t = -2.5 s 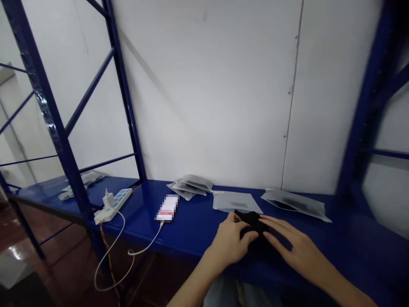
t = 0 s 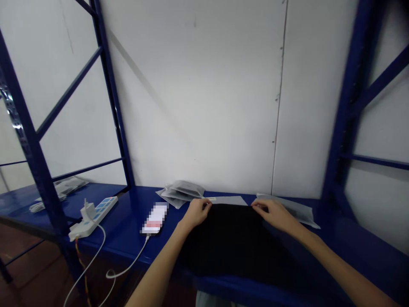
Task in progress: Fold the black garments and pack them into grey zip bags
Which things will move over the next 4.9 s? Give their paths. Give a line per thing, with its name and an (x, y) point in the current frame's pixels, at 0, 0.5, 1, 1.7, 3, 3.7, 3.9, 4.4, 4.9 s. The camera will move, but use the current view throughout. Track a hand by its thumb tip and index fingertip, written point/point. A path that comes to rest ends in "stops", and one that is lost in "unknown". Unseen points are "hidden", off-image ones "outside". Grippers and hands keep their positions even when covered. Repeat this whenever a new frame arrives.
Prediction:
black garment: (231, 240) (232, 243) (237, 249) (234, 252) (229, 238) (226, 237) (227, 234) (233, 232) (237, 245)
left hand: (211, 206)/(214, 209) (209, 213)/(212, 209) (200, 227)/(214, 230) (200, 251)/(201, 260) (202, 223)/(213, 202) (212, 236)/(204, 220) (203, 233)/(203, 215) (249, 256)/(248, 238) (234, 244)/(246, 240)
right hand: (253, 207)/(250, 211) (250, 211)/(251, 206) (264, 233)/(263, 233) (299, 282)/(286, 265) (228, 237)/(221, 229) (230, 232)/(227, 233) (243, 227)/(235, 225) (262, 237)/(246, 222) (248, 253)/(230, 226)

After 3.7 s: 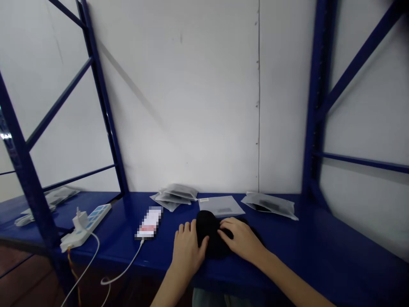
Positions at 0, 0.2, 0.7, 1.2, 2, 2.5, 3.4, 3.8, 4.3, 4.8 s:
grey zip bag: (220, 206) (220, 206) (220, 206) (220, 206) (218, 209) (203, 205) (214, 207) (215, 205) stops
black garment: (217, 234) (218, 231) (223, 229) (227, 240) (248, 214) (214, 217) (216, 226) (216, 217) stops
left hand: (204, 234)/(197, 220) (197, 233)/(196, 215) (237, 249)/(236, 233) (224, 239)/(234, 234) (208, 213)/(210, 220) (210, 221)/(211, 221) (208, 215)/(211, 217) (207, 213)/(212, 216) (213, 212)/(218, 214) (209, 213)/(215, 212)
right hand: (221, 229)/(219, 231) (231, 223)/(225, 222) (250, 231)/(235, 218) (237, 246)/(220, 223) (255, 223)/(246, 212) (228, 219)/(211, 209) (231, 230)/(210, 215) (229, 220)/(217, 208) (219, 213)/(213, 211) (213, 212)/(205, 209)

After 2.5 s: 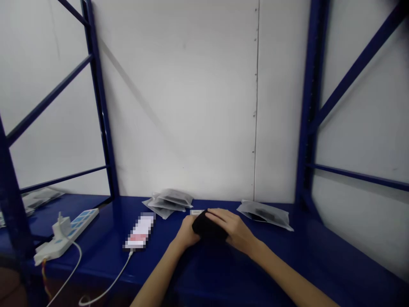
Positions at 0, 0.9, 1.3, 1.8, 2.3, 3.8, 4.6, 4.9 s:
grey zip bag: (198, 213) (210, 216) (211, 214) (212, 213) (211, 212) (207, 220) (215, 215) (217, 215)
black garment: (210, 226) (211, 236) (211, 226) (209, 226) (208, 225) (207, 222) hidden hidden
left hand: (204, 230)/(206, 230) (203, 224)/(206, 226) (202, 222)/(207, 226) (209, 221)/(214, 223) (205, 222)/(211, 221) (198, 227)/(201, 221) (198, 227)/(203, 227) (198, 226)/(203, 228)
right hand: (224, 229)/(207, 218) (227, 241)/(205, 224) (225, 229)/(212, 216) (214, 222)/(207, 219) (208, 221)/(199, 217) (215, 225)/(213, 216) (204, 231)/(200, 229) (205, 226)/(202, 229)

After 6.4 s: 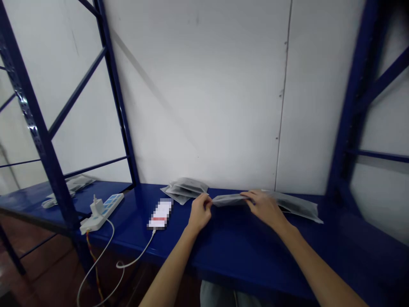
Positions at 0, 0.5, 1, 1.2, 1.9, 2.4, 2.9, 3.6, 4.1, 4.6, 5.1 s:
grey zip bag: (232, 200) (280, 195) (286, 196) stops
grey zip bag: (192, 183) (192, 183) (192, 183) (199, 187) (218, 196) (225, 193) (231, 197) (228, 197) (227, 195) (232, 202) (229, 198)
black garment: hidden hidden hidden hidden hidden hidden (231, 202) (226, 202) (228, 201) (239, 223) (249, 239)
left hand: (208, 203)/(212, 204) (206, 198)/(211, 197) (203, 196)/(208, 195) (209, 198)/(214, 199) (225, 207)/(230, 207) (202, 199)/(208, 196) (215, 203)/(217, 200) (218, 201)/(219, 203) (221, 202)/(224, 197) (219, 205)/(221, 205) (242, 222)/(241, 214)
right hand: (247, 198)/(240, 194) (289, 199)/(286, 195) (241, 202)/(235, 202) (234, 204)/(228, 200) (234, 204)/(230, 205) (245, 194)/(240, 195) (255, 201)/(250, 199) (233, 207)/(225, 195) (237, 205)/(231, 205) (262, 234)/(248, 231) (263, 263)/(249, 255)

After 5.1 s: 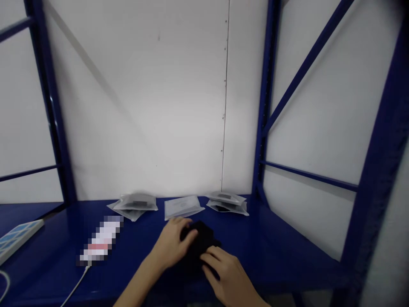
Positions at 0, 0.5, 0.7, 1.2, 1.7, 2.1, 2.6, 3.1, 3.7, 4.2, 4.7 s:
black garment: (197, 243) (182, 241) (176, 246) (183, 240) (189, 237) (189, 248) (196, 247) (189, 240) (190, 245) (187, 244) (194, 238)
left hand: (192, 228)/(192, 220) (161, 230)/(161, 220) (151, 237)/(148, 219) (144, 230)/(140, 220) (145, 245)/(152, 232) (138, 281)/(153, 270) (172, 216)/(177, 216) (173, 215)/(172, 213) (157, 235)/(170, 236) (142, 290)/(154, 266) (155, 237)/(156, 241)
right hand: (207, 263)/(196, 259) (212, 262)/(203, 251) (201, 255)/(193, 239) (221, 246)/(215, 240) (227, 243)/(223, 234) (245, 259)/(244, 258) (221, 213)/(217, 216) (214, 208)/(214, 204) (225, 225)/(222, 225) (241, 258)/(236, 252) (233, 222)/(232, 227)

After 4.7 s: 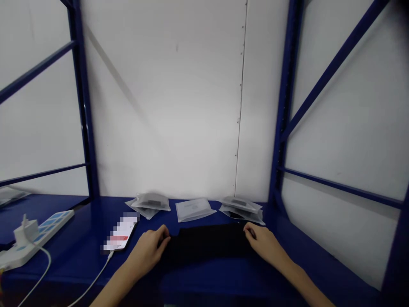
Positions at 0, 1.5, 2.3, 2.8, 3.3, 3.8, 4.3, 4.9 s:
black garment: (206, 243) (209, 237) (191, 236) (217, 235) (209, 236) (207, 238) (209, 224) (220, 211)
left hand: (168, 238)/(168, 241) (197, 256)/(206, 250) (167, 233)/(168, 218) (209, 244)/(218, 234) (204, 249)/(216, 244) (199, 235)/(207, 230) (190, 218)/(192, 209) (181, 220)/(181, 224)
right hand: (247, 231)/(245, 236) (196, 227)/(193, 224) (209, 233)/(203, 229) (224, 241)/(217, 235) (232, 251)/(218, 222) (216, 246)/(206, 232) (225, 234)/(209, 216) (226, 216)/(222, 210)

